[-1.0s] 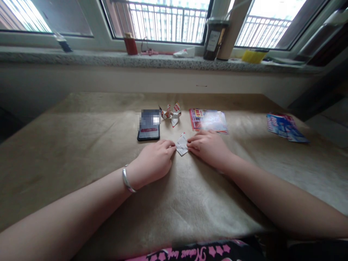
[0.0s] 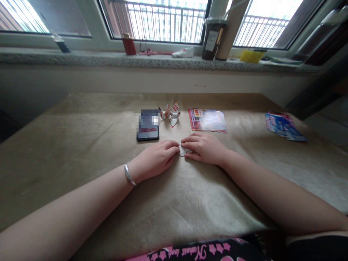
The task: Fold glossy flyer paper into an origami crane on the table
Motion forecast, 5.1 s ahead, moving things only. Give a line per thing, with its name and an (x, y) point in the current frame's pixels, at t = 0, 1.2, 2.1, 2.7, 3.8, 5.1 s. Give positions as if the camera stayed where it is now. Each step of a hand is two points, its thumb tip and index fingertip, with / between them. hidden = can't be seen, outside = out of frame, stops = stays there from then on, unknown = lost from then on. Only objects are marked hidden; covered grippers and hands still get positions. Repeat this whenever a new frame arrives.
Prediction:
left hand: (174, 156)/(180, 153) (171, 154)/(169, 155) (172, 150)/(171, 152) (172, 150)/(176, 151) (167, 149)/(166, 152) (171, 149)/(170, 151)
right hand: (185, 157)/(181, 148) (184, 157)/(187, 157) (181, 153)/(182, 152) (182, 150)/(181, 151) (186, 149)/(185, 146) (181, 150)/(182, 153)

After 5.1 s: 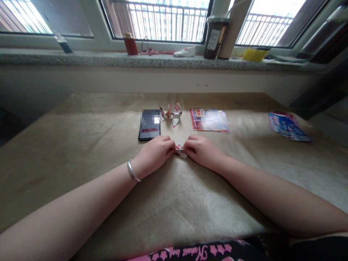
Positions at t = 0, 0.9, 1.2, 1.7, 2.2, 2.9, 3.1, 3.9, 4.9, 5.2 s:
partly folded flyer paper: (181, 150) (181, 151) (181, 151) (181, 154) (181, 152) (185, 143) (184, 144) (182, 149) (180, 147) (181, 146)
left hand: (174, 149)/(173, 152) (167, 149)/(163, 152) (168, 151)/(167, 152) (178, 154)/(178, 155) (172, 152)/(169, 155) (177, 148)/(179, 148) (175, 144)/(178, 143) (175, 147)/(177, 148) (166, 153)/(169, 150) (168, 155)/(172, 150)
right hand: (184, 150)/(185, 153) (195, 149)/(197, 151) (191, 153)/(192, 152) (183, 156)/(183, 154) (186, 153)/(190, 154) (189, 140)/(187, 137) (190, 139)/(188, 136) (188, 145)/(186, 147) (195, 146)/(188, 149) (196, 145)/(190, 146)

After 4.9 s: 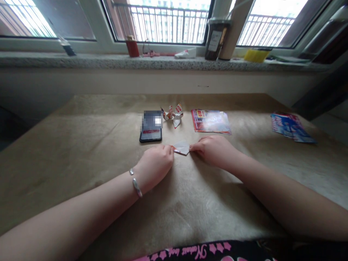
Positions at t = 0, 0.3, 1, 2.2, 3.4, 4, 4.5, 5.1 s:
left hand: (167, 156)/(171, 153) (170, 158)/(173, 153) (179, 161)/(188, 152) (180, 159)/(183, 154) (178, 165)/(192, 161) (175, 156)/(181, 156) (176, 155)/(178, 153) (177, 152)/(177, 149)
right hand: (197, 149)/(190, 152) (198, 148)/(191, 149) (190, 149)/(187, 145) (188, 149)/(181, 143) (187, 145)/(184, 143) (190, 146)/(183, 142) (188, 152)/(187, 143) (188, 151)/(190, 150)

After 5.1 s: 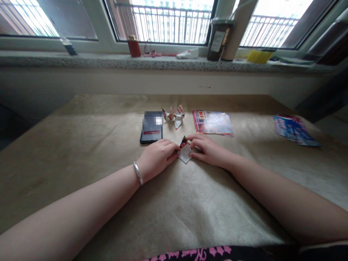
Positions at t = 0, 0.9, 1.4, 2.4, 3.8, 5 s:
left hand: (178, 155)/(178, 152) (178, 151)/(184, 151) (177, 155)/(182, 153) (180, 158)/(181, 156) (179, 156)/(177, 152) (177, 151)/(182, 145)
right hand: (190, 154)/(192, 153) (189, 151)/(183, 152) (191, 152)/(185, 153) (192, 147)/(193, 148) (187, 160)/(182, 149) (192, 150)/(191, 151)

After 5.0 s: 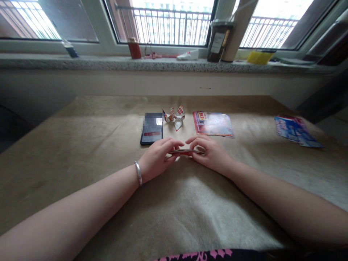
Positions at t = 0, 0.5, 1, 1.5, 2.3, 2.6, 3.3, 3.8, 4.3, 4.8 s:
partly folded flyer paper: (185, 152) (189, 160) (188, 159) (186, 156) (186, 153) (186, 152) (186, 152) (184, 158) (184, 157) (184, 154)
left hand: (178, 154)/(183, 147) (182, 169)/(184, 165) (179, 161)/(185, 166) (176, 157)/(179, 160) (180, 158)/(186, 153) (178, 158)/(184, 153) (177, 156)/(183, 154) (175, 153)/(177, 150) (176, 154)/(179, 154) (178, 155)/(182, 156)
right hand: (192, 153)/(192, 153) (197, 163)/(191, 163) (192, 154)/(187, 153) (190, 157)/(191, 156) (190, 152)/(188, 147) (190, 151)/(189, 139) (192, 148)/(191, 146) (190, 153)/(189, 153) (189, 153)/(187, 154) (189, 155)/(185, 157)

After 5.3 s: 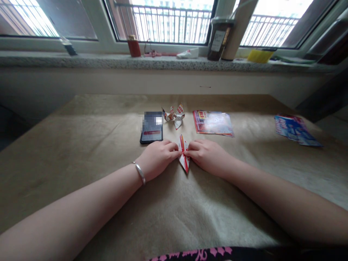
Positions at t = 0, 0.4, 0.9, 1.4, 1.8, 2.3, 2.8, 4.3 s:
left hand: (176, 155)/(181, 155) (174, 156)/(179, 156) (176, 157)/(180, 157) (179, 160)/(188, 157) (179, 161)/(186, 157) (178, 156)/(179, 156) (178, 154)/(176, 155) (178, 156)/(178, 158)
right hand: (188, 156)/(184, 156) (192, 156)/(191, 158) (186, 166)/(191, 154) (192, 154)/(185, 145) (190, 154)/(188, 155) (192, 154)/(195, 154) (190, 155)/(189, 155) (185, 153)/(187, 154)

